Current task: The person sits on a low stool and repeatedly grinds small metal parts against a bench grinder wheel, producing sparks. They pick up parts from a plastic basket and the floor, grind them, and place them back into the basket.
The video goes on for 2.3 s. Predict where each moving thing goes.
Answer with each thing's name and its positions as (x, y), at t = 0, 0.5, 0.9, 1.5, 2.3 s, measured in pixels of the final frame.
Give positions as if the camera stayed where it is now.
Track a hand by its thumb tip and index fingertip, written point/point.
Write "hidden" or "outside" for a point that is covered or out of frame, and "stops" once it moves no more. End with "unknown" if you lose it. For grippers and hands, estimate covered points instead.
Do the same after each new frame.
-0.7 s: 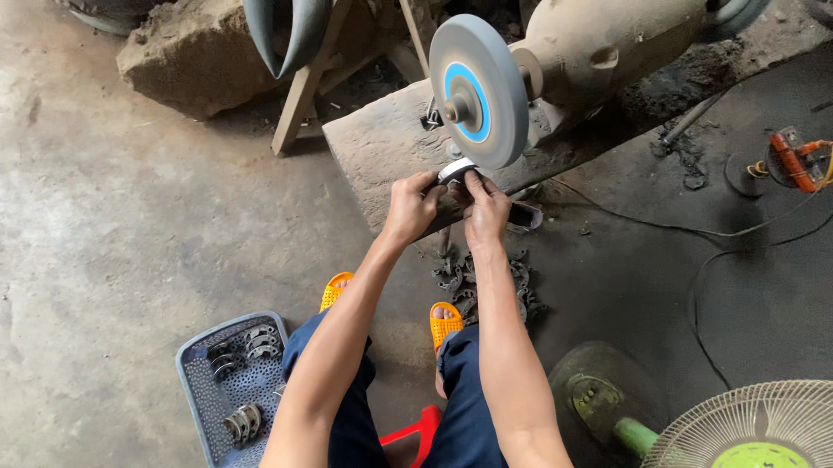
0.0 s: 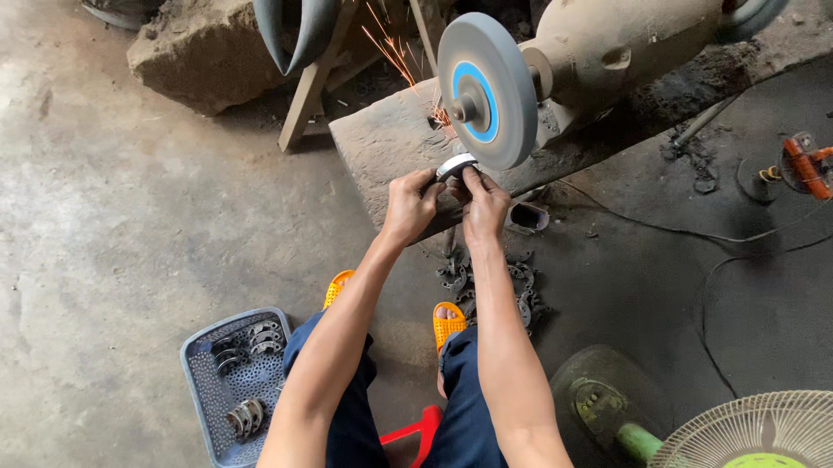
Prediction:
curved metal brake shoe: (456, 165) (453, 164) (448, 163) (436, 170) (472, 169)
left hand: (443, 186)/(442, 177) (440, 182)/(439, 176) (436, 181)/(436, 173) (421, 186)/(419, 176) (470, 180)/(468, 171)
right hand: (465, 167)/(465, 170) (464, 167)/(462, 169) (460, 165)/(459, 170) (446, 170)/(446, 170) (492, 167)/(493, 169)

